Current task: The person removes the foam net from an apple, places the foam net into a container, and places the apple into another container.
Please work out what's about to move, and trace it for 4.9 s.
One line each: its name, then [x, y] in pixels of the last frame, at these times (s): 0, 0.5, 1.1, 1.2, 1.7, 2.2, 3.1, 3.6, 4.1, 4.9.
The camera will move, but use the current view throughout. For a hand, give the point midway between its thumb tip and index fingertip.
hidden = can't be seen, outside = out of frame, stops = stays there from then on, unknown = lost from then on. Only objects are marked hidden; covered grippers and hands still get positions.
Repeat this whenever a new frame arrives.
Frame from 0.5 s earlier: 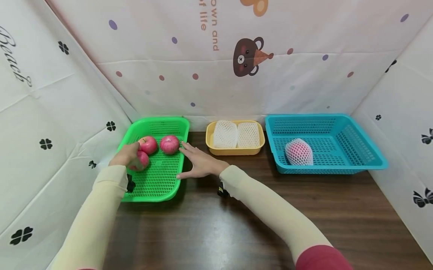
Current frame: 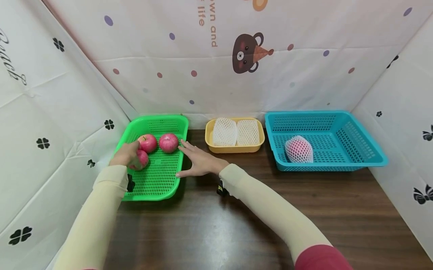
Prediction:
left hand: [138, 162] [137, 162] [137, 160] [137, 160] [143, 144] [152, 129] [193, 125] [217, 126] [241, 130] [265, 139]

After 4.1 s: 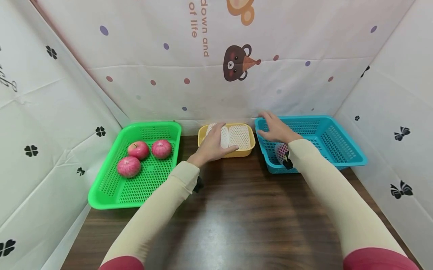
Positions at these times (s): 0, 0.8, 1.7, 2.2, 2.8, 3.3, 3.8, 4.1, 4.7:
red apple: [284, 153] [284, 153] [286, 152] [286, 152] [286, 152] [286, 151] [286, 146] [285, 141] [285, 137]
white foam net: [283, 153] [283, 153] [284, 152] [285, 152] [284, 152] [285, 151] [284, 146] [283, 141] [282, 137]
left hand: [232, 134] [255, 142] [272, 152] [272, 154] unknown
right hand: [259, 122] [275, 135] [283, 143] [287, 144] [288, 151] [288, 149] [290, 144] [288, 140] [289, 139]

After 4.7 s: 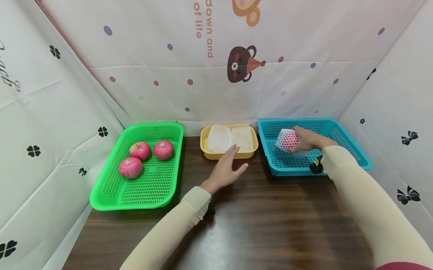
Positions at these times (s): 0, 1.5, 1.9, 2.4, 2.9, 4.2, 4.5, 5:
red apple: [290, 140] [282, 139] [276, 141] [269, 144] [264, 148] [241, 157] [234, 161] [226, 166]
white foam net: [287, 140] [279, 139] [273, 141] [267, 144] [262, 148] [239, 157] [232, 161] [224, 166]
left hand: [245, 156] [213, 160] [209, 161] [208, 160] [206, 161] [206, 164] stops
right hand: [293, 141] [284, 139] [277, 141] [270, 144] [265, 147] [241, 157] [235, 161] [227, 166]

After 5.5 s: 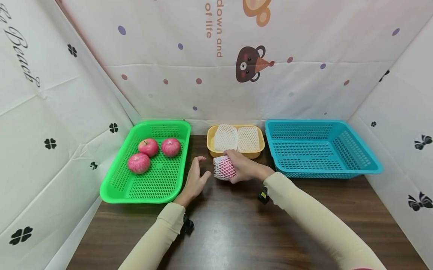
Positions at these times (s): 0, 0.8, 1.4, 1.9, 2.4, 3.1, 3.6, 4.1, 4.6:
white foam net: [224, 168] [220, 171] [220, 171] [221, 170] [223, 169] [229, 168] stops
left hand: [207, 166] [206, 167] [207, 168] [211, 171] [211, 167] [221, 169] stops
right hand: [227, 168] [223, 171] [223, 172] [224, 171] [228, 169] [235, 164] [239, 165] stops

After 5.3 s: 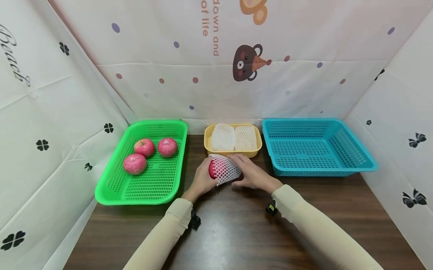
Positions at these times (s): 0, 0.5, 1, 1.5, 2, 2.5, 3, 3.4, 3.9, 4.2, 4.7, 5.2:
red apple: [217, 170] [211, 170] [206, 172] stops
white foam net: [226, 169] [219, 169] [215, 169] [216, 167] [220, 164] [225, 151] [224, 135] [229, 128] [238, 127] [240, 130] [242, 134] [241, 133]
left hand: [217, 169] [212, 170] [210, 171] stops
right hand: [231, 171] [226, 170] [227, 170] [229, 166] [231, 159] [232, 150] [234, 135] [241, 127] [247, 127] [248, 130] [249, 136] [246, 139]

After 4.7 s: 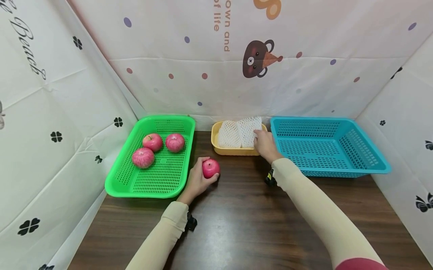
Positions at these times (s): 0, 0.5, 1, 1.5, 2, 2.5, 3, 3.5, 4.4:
red apple: [210, 168] [211, 168] [210, 168] [210, 168] [210, 168] [211, 168] [212, 170] [212, 167] [207, 155]
left hand: [214, 167] [214, 167] [214, 167] [214, 167] [214, 167] [214, 167] [216, 171] [216, 168] [212, 157]
right hand: [257, 133] [253, 137] [242, 136] [241, 136] unknown

